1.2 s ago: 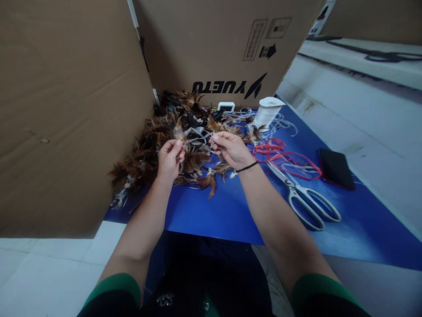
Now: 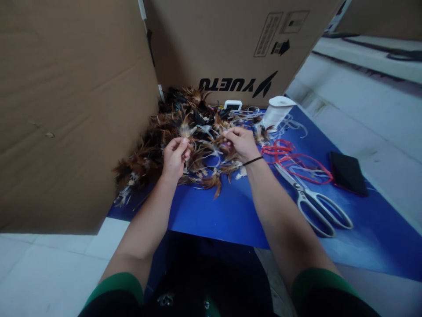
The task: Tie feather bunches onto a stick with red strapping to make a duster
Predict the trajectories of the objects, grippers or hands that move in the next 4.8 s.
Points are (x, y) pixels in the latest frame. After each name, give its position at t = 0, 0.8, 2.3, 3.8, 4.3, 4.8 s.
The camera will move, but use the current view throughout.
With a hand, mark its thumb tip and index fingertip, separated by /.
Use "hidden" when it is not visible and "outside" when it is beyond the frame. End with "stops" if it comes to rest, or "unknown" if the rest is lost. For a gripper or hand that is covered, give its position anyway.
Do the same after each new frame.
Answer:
brown feather bunch: (185, 130) (206, 141) (200, 143) (200, 140) stops
left hand: (190, 138)/(186, 144) (205, 148)/(199, 150) stops
right hand: (223, 134)/(224, 138) (222, 151)/(223, 153) (203, 152)/(200, 151) (206, 140)/(207, 141) (203, 143)/(203, 145) (198, 141)/(205, 143)

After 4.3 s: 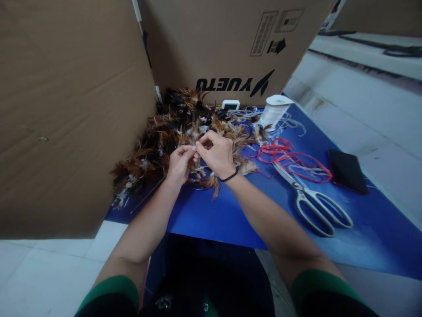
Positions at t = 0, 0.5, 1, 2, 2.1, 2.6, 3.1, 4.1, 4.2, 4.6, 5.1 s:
right hand: (199, 144)/(199, 146) (194, 142)/(202, 143) (194, 144)/(203, 143) (211, 132)/(214, 131) (220, 133)/(219, 132) (225, 146)/(222, 146) (238, 130)/(240, 130) (245, 134)/(245, 129) (244, 137)/(242, 135) (225, 146)/(227, 145) (212, 138)/(209, 132)

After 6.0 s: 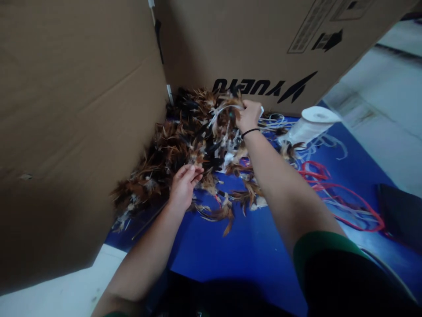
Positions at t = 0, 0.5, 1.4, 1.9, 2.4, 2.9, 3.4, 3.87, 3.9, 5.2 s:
brown feather bunch: (196, 157) (191, 150) (186, 139) (221, 150) (234, 172) (241, 174) (241, 170) (223, 161) (220, 159) (195, 151)
bundle of white strips: (222, 113) (234, 119) hidden hidden hidden hidden hidden hidden hidden hidden
long brown feather: hidden hidden (239, 128) (268, 148) (250, 161) hidden hidden hidden hidden hidden
left hand: (196, 166)/(194, 169) (193, 158)/(189, 160) (186, 146)/(184, 148) (223, 159)/(218, 163) (234, 176)/(228, 176) (231, 178)/(232, 179) (227, 176)/(228, 179) (221, 168)/(217, 173) (219, 167)/(215, 172) (201, 157)/(198, 163)
right hand: (231, 106)/(238, 113) (240, 122)/(244, 106) (241, 130)/(243, 131) (277, 158)/(273, 149) (247, 180)/(241, 182) (242, 180)/(242, 185) (244, 174)/(251, 180) (277, 156)/(274, 158) (271, 159)/(268, 160) (257, 137)/(261, 135)

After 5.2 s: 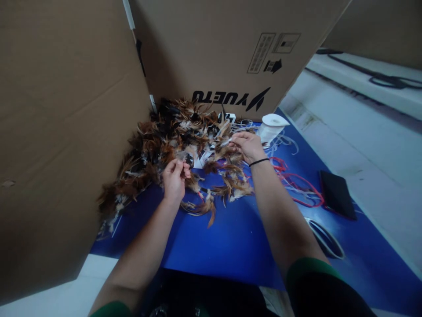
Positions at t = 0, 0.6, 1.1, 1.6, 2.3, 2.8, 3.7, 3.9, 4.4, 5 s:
brown feather bunch: (179, 153) (181, 154) (181, 156) (211, 172) (215, 172) (212, 171) (164, 146) (151, 142) (145, 140) (156, 144)
fluffy tan feather: hidden hidden (213, 134) (224, 158) hidden hidden hidden hidden hidden hidden
left hand: (184, 158)/(182, 164) (184, 158)/(182, 164) (185, 158)/(184, 163) (210, 174)/(205, 180) (218, 181)/(212, 186) (217, 181)/(213, 184) (171, 152)/(169, 156) (162, 150)/(160, 154) (157, 148)/(156, 154) (166, 150)/(164, 155)
right hand: (231, 139)/(234, 138) (213, 141)/(212, 139) (213, 136)/(214, 138) (221, 164)/(221, 161) (217, 174)/(216, 174) (214, 177)/(215, 177) (227, 173)/(222, 170) (199, 211)/(191, 197) (204, 161)/(202, 160) (190, 150)/(189, 151)

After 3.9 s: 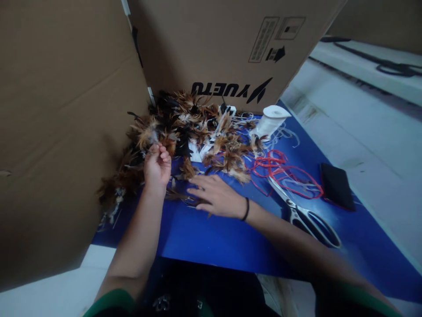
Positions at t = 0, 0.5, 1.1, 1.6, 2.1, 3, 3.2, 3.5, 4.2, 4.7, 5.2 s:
brown feather bunch: (149, 134) (143, 132) (154, 136) (153, 137) (154, 136) (158, 138) (159, 138) (161, 138) (201, 152) (231, 172) (232, 170)
dark feather: hidden hidden hidden hidden (202, 135) (197, 130) (201, 130) (207, 126) (232, 150) hidden hidden
left hand: (160, 142)/(158, 146) (156, 141)/(154, 146) (164, 143)/(162, 148) (164, 144)/(162, 148) (165, 144)/(163, 148) (167, 145)/(166, 149) (169, 146)/(167, 149) (170, 145)/(168, 150) (204, 161)/(201, 165) (231, 183)/(225, 187) (229, 182)/(224, 186)
right hand: (198, 202)/(190, 190) (203, 154)/(201, 153) (189, 143)/(188, 144) (206, 131)/(205, 129) (183, 153)/(186, 150) (200, 139)/(204, 135) (202, 140)/(205, 131) (206, 127)/(210, 127) (223, 164)/(227, 163) (229, 177)/(233, 178) (230, 176)/(232, 179)

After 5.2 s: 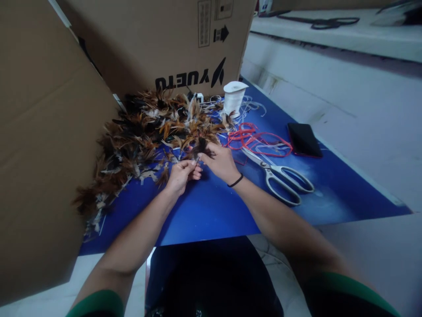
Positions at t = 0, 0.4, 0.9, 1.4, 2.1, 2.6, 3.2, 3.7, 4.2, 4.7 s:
brown feather bunch: (201, 149) (197, 150) (197, 149) (199, 150) (202, 150) (203, 150) (201, 150) (199, 150) (193, 145) (180, 146)
left hand: (200, 160)/(198, 166) (200, 161)/(197, 165) (199, 161)/(198, 165) (197, 160)/(196, 165) (201, 160)/(200, 168) (201, 163)/(200, 167) (194, 160)/(198, 165) (186, 159)/(191, 164) (184, 156)/(191, 162) (181, 152)/(184, 156)
right hand: (200, 154)/(203, 157) (200, 154)/(203, 157) (201, 155)/(204, 159) (197, 155)/(201, 159) (191, 160)/(200, 166) (192, 161)/(199, 163) (194, 158)/(198, 154) unknown

